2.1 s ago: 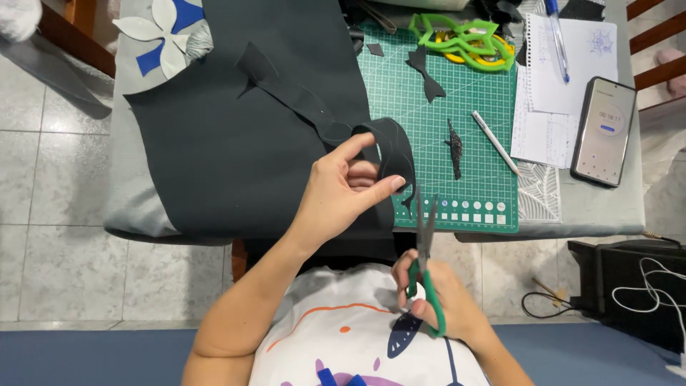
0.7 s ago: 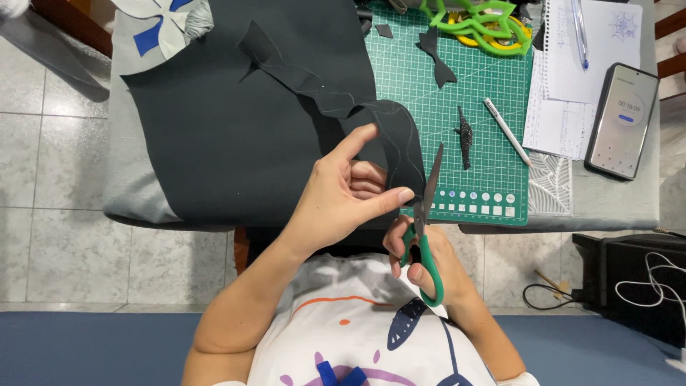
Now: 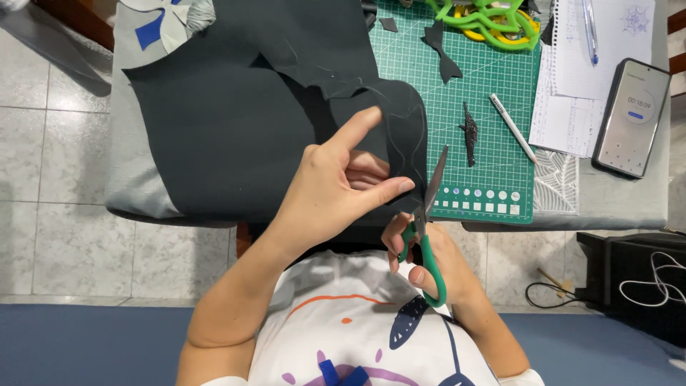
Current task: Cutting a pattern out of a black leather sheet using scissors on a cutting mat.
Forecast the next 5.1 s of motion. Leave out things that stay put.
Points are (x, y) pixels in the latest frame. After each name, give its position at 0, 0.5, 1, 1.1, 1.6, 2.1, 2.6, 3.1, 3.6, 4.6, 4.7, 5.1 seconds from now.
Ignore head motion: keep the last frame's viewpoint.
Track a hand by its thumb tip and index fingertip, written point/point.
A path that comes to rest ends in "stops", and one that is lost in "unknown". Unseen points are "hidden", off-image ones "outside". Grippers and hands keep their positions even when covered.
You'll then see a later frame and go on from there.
long black leather strip with traced outlines: (370, 90) (370, 87) (372, 85) (375, 84) (381, 88) (386, 89) (386, 92) (381, 96) (380, 91) (380, 94) (381, 94) (383, 99)
left hand: (410, 187)/(387, 115) (406, 187)/(386, 107) (404, 189)/(396, 110) (406, 193)/(400, 111) (406, 197)/(409, 110) (407, 195)/(417, 116) (404, 197)/(415, 118) (408, 182)/(410, 119) (408, 191)/(394, 116) (415, 178)/(393, 135) (415, 182)/(393, 137) (416, 187)/(390, 144)
right hand: (413, 271)/(400, 256) (414, 270)/(407, 262) (415, 272)/(414, 260) (421, 272)/(417, 260) (420, 271)/(421, 260) (420, 273)/(411, 254) (415, 270)/(422, 260) (416, 268)/(418, 259) (408, 268)/(401, 251) stops

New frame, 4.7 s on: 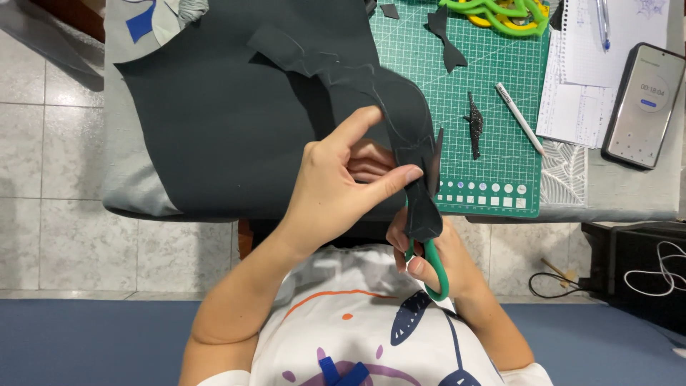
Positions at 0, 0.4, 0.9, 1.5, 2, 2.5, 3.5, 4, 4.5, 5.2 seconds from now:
green-handled scissors: (427, 227) (428, 229) (426, 220) (424, 223) (430, 219) (432, 214) (431, 214) (415, 211) (421, 204) (428, 203)
long black leather strip with traced outlines: (383, 84) (385, 88) (387, 94) (388, 95) (393, 92) (393, 86) (398, 89) (389, 99) (386, 121) (384, 126)
left hand: (419, 176)/(396, 129) (420, 182)/(393, 136) (420, 181)/(382, 160) (416, 169)/(394, 125) (416, 177)/(396, 130) (416, 181)/(397, 119) (413, 176)/(403, 114) (387, 162)/(395, 161) (373, 171)/(374, 176) (375, 176)/(375, 181)
right hand: (412, 261)/(402, 249) (412, 262)/(403, 246) (417, 261)/(400, 244) (411, 258)/(402, 249) (417, 258)/(404, 248) (429, 262)/(405, 247) (411, 250)/(415, 257) (394, 259)/(396, 244) (423, 258)/(423, 235) (422, 260)/(444, 239)

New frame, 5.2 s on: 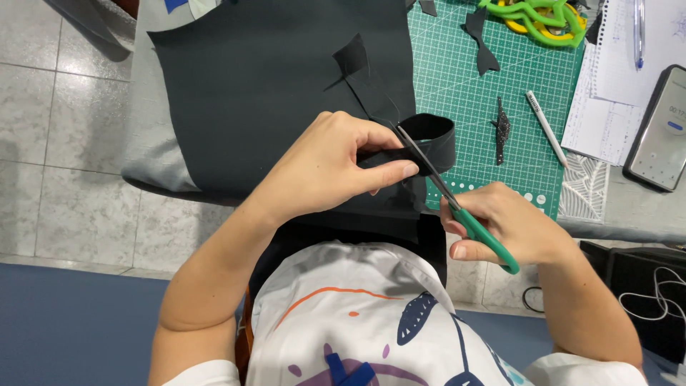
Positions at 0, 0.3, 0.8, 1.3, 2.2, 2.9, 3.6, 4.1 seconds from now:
green-handled scissors: (452, 203) (452, 204) (452, 202) (435, 205) (421, 204) (460, 179) (516, 184) (469, 226)
long black leather strip with traced outlines: (418, 120) (420, 122) (421, 121) (414, 126) (405, 132) (434, 115) stops
black leather bow cutout: hidden hidden hidden hidden hidden (397, 194) (477, 143) (488, 123)
left hand: (409, 169)/(408, 174) (408, 175)/(411, 178) (413, 173)/(413, 176) (412, 169)/(419, 177) (413, 169)/(420, 181) (403, 204)/(405, 193) (463, 182)/(460, 170) (480, 153)/(473, 151)
right hand: (443, 258)/(464, 241) (447, 260)/(458, 235) (443, 256)/(464, 237) (430, 262)/(428, 246) (403, 244)/(399, 245) (412, 204)/(418, 195) (465, 186)/(465, 189) (450, 277)/(434, 245)

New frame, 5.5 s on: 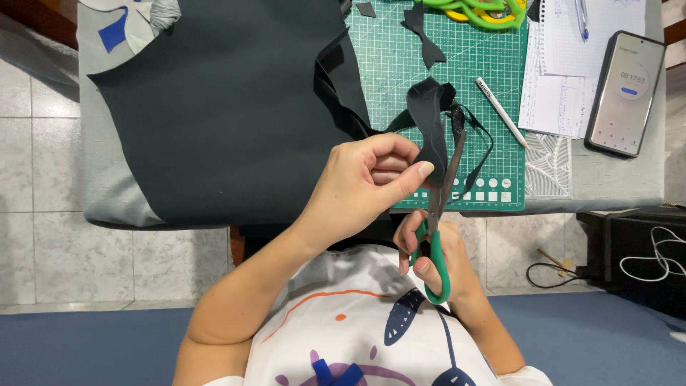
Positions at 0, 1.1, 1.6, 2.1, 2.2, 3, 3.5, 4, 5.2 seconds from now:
black leather bow cutout: (431, 134) (443, 141) (442, 144) (439, 151) (438, 150) (436, 162) (438, 165) (436, 172) (439, 181)
left hand: (421, 168)/(420, 165) (431, 178)/(430, 102) (432, 177)/(431, 103) (428, 182)/(441, 102) (427, 183)/(442, 103) (426, 189)/(440, 105) (430, 179)/(414, 142) (433, 178)/(427, 185) (435, 166)/(433, 169)
right hand: (415, 267)/(408, 251) (428, 261)/(422, 251) (427, 262)/(421, 253) (431, 263)/(427, 251) (427, 264)/(427, 252) (425, 264)/(428, 252) (423, 263)/(431, 253) (418, 257)/(415, 245) (417, 254)/(415, 243)

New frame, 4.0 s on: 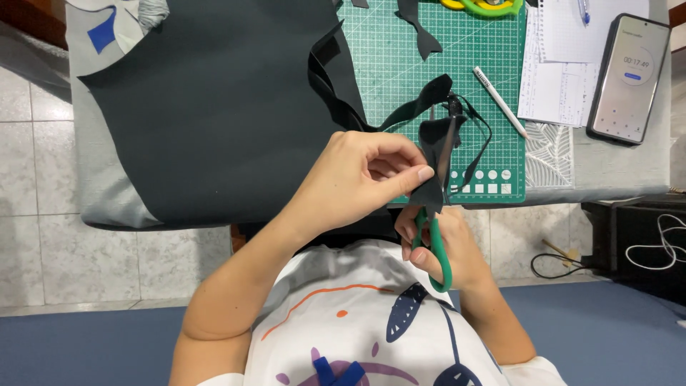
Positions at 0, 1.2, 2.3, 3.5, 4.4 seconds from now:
green-handled scissors: (434, 209) (433, 209) (431, 208) (445, 207) (452, 198)
black leather bow cutout: (431, 166) (435, 175) (428, 178) (429, 187) (439, 135)
left hand: (428, 172)/(423, 180) (430, 160)/(429, 163) (418, 149)/(422, 158) (429, 163)/(428, 181) (428, 139)/(429, 142)
right hand: (414, 252)/(413, 240) (414, 250)/(413, 238) (407, 249)/(403, 231) (420, 251)/(430, 245) (426, 241)/(428, 228)

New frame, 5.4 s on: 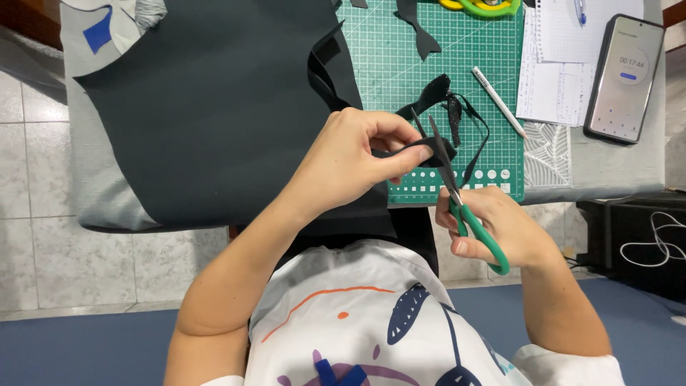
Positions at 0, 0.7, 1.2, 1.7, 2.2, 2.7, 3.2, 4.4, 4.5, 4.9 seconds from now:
green-handled scissors: (457, 198) (459, 203) (448, 206) (437, 206) (445, 202) (487, 174) (513, 154) (557, 105) (546, 101) (480, 75)
long black leather strip with traced outlines: (339, 103) (339, 103) (339, 103) (339, 103) (339, 103) (339, 103) (339, 103) (429, 76) (423, 80) (355, 136)
black leather bow cutout: (434, 151) (437, 157) (444, 166) (445, 167) (454, 164) (457, 138) (395, 170) (441, 9) stops
thin black leather offcut: (487, 135) (487, 135) (487, 135) (487, 135) (487, 135) (487, 135) (487, 135) (487, 135) (487, 135) (438, 91)
left hand: (425, 152)/(427, 153) (429, 159)/(431, 159) (434, 167)/(435, 171) (436, 168)/(436, 172) (446, 166)/(448, 170) (457, 137)/(457, 141) (407, 175)/(415, 144) (419, 90)/(431, 75) (410, 92)/(426, 79) (361, 122)/(359, 149)
right hand: (444, 250)/(453, 230) (439, 250)/(457, 238) (431, 262)/(428, 242) (413, 252)/(410, 236) (415, 235)/(419, 234) (456, 186)/(454, 203) (447, 184)/(463, 164) (499, 117)/(522, 124) (486, 118)/(511, 122) (445, 102)/(468, 92)

